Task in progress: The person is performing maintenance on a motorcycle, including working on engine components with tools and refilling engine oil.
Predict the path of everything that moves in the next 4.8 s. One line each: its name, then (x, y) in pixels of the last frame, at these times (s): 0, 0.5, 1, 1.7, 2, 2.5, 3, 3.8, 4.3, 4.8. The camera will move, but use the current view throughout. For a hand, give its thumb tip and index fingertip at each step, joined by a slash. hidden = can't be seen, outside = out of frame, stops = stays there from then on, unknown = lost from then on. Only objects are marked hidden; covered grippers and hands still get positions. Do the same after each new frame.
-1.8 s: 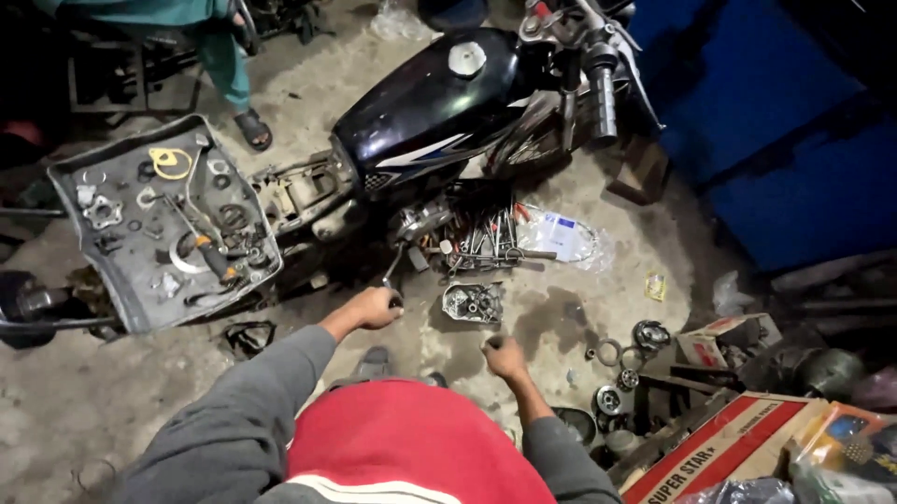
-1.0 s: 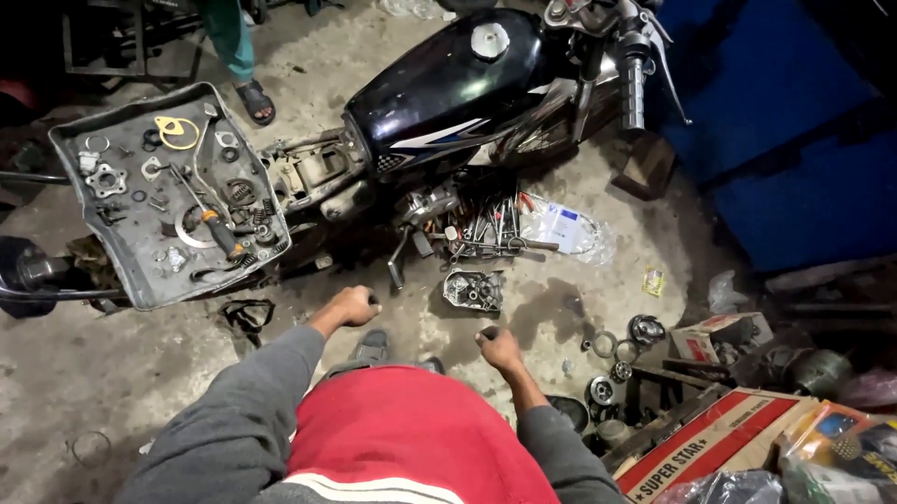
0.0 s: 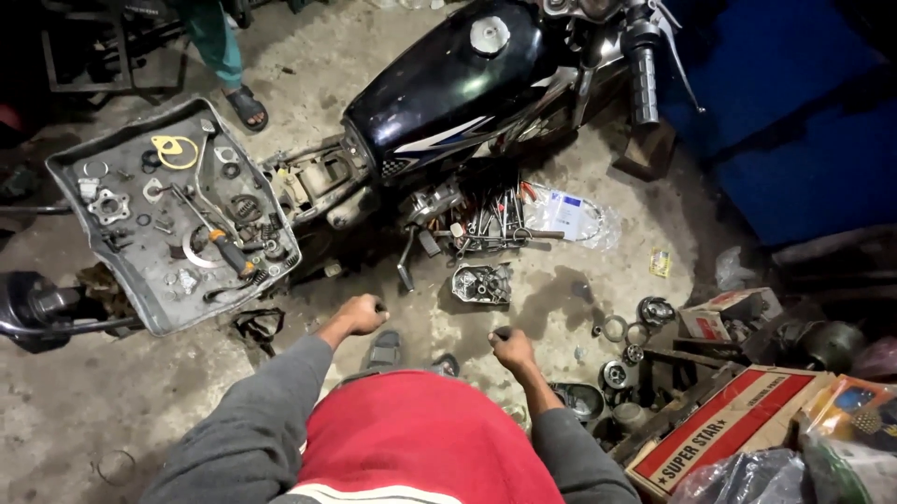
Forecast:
left hand: (388, 312)/(384, 309) (426, 323)/(421, 318) (683, 245)/(677, 244) outside outside outside outside outside unknown
right hand: (489, 336)/(493, 334) (515, 322)/(517, 322) (686, 241)/(690, 236) outside outside outside outside outside outside outside

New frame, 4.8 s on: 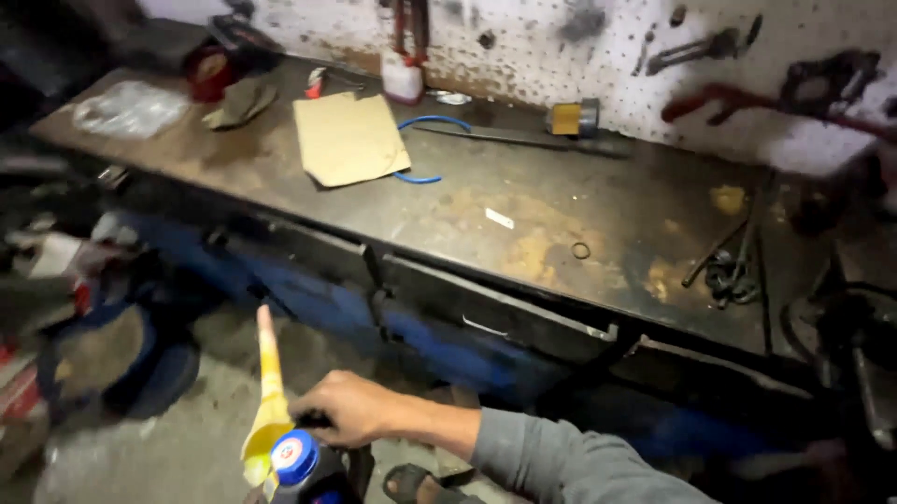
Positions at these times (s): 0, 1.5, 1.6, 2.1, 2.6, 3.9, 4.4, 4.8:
right hand: (304, 435)/(301, 425) outside outside outside outside outside outside outside

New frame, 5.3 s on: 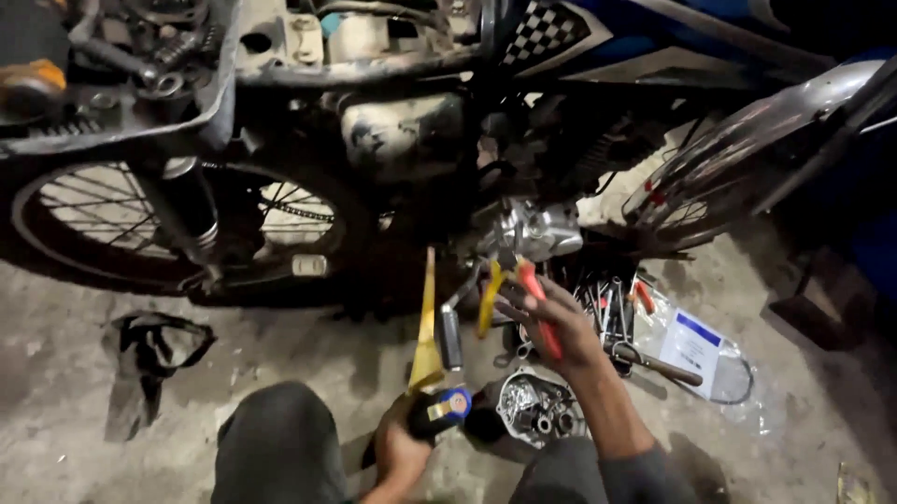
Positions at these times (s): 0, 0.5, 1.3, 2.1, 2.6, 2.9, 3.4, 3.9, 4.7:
black oil bottle with blue cap: (437, 412) (434, 372) (432, 374) (443, 379) stops
yellow long-spout funnel: (426, 343) (427, 325) (423, 335) (443, 348) stops
pliers with red and yellow handles: (513, 287) (499, 273) (505, 247) (518, 266) (526, 264) stops
left hand: (425, 423)/(426, 397) (443, 399)/(426, 363) (424, 370)/(414, 362) (470, 247)/(462, 240) (457, 244)/(452, 250) (483, 243)/(466, 252) (460, 236)/(450, 243) (467, 240)/(455, 242) (474, 235)/(456, 236)
right hand: (525, 304)/(510, 275) (514, 296)/(512, 280) (511, 255)/(515, 249) (514, 292)/(526, 275) (519, 285)/(529, 266) stops

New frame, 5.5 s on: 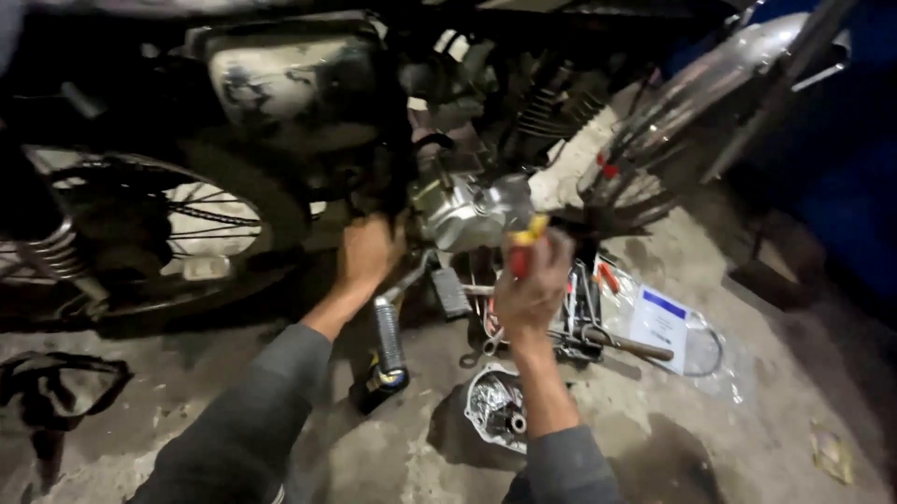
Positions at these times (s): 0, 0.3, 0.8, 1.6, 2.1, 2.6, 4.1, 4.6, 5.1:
pliers with red and yellow handles: (524, 245) (549, 305) (538, 279) stops
dark oil filler cap: (404, 228) (407, 234) (411, 242) hidden hidden hidden hidden (411, 200) hidden
left hand: (404, 226)/(389, 237) (401, 249)/(390, 229) (405, 243)/(391, 232) (411, 228)/(414, 216) unknown
right hand: (511, 243)/(523, 243) (544, 300)/(550, 317) (565, 250)/(572, 244) (481, 245)/(484, 215) unknown

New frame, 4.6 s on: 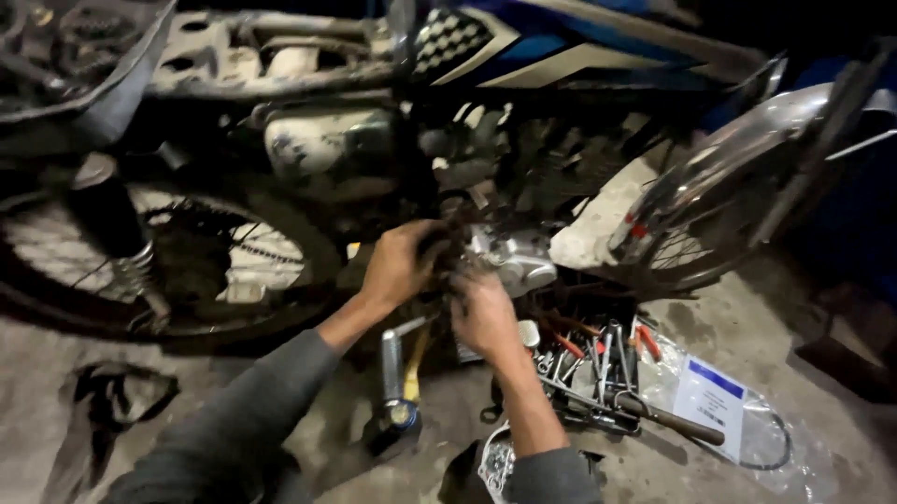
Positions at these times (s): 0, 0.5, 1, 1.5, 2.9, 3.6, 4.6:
black oil bottle with blue cap: (392, 426) (392, 426) (392, 426) (392, 426) (392, 426) (392, 426) (429, 455)
yellow long-spout funnel: (413, 375) (413, 375) (425, 348) (358, 338) (351, 271) (358, 256) (361, 257)
left hand: (438, 244)/(447, 229) (394, 350)/(390, 353) (412, 356)/(409, 349) (351, 361)/(341, 348) (366, 248)/(329, 257) (347, 246)/(347, 272) (427, 466)/(422, 442)
right hand: (450, 298)/(447, 281) (449, 292)/(448, 282) (456, 293)/(456, 283) (453, 293)/(451, 281) (451, 300)/(447, 277) (449, 300)/(446, 278) (450, 377)/(456, 364)

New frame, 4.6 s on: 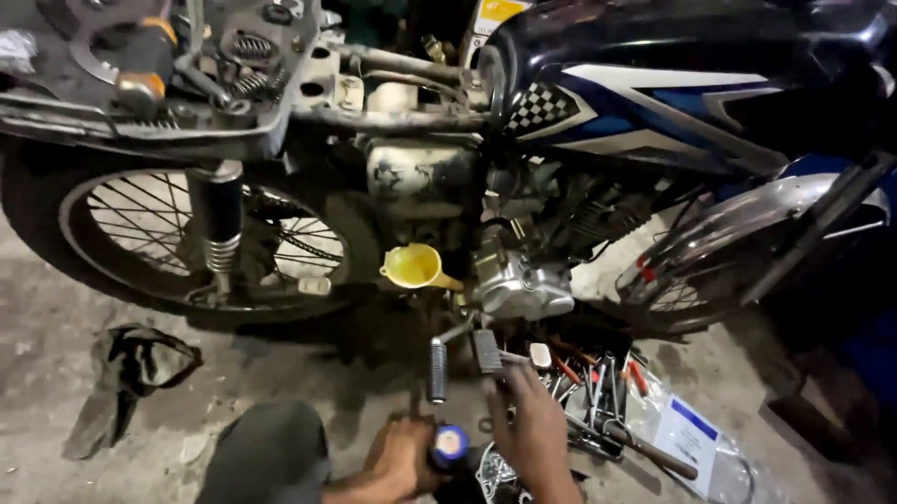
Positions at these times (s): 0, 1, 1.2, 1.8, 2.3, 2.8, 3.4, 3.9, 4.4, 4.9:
black oil bottle with blue cap: (446, 456) (502, 325) (493, 322) (513, 321) (518, 326) (523, 334) (516, 331) (515, 338) (509, 335) (517, 333)
left hand: (441, 467)/(437, 445) (498, 355)/(494, 317) (496, 362)/(488, 319) (511, 360)/(491, 330) (512, 364)/(498, 321) (507, 376)/(516, 315) (503, 370)/(501, 319) (499, 379)/(518, 310) (499, 369)/(504, 320) (503, 367)/(512, 304)
right hand: (483, 390)/(487, 378) (507, 301)/(532, 301) (496, 293)/(518, 305) (530, 322)/(538, 296) (521, 323)/(527, 302) (529, 333)/(542, 320) (536, 319)/(547, 323) (528, 326)/(539, 319) (529, 322)/(538, 316) (532, 317)/(546, 314)

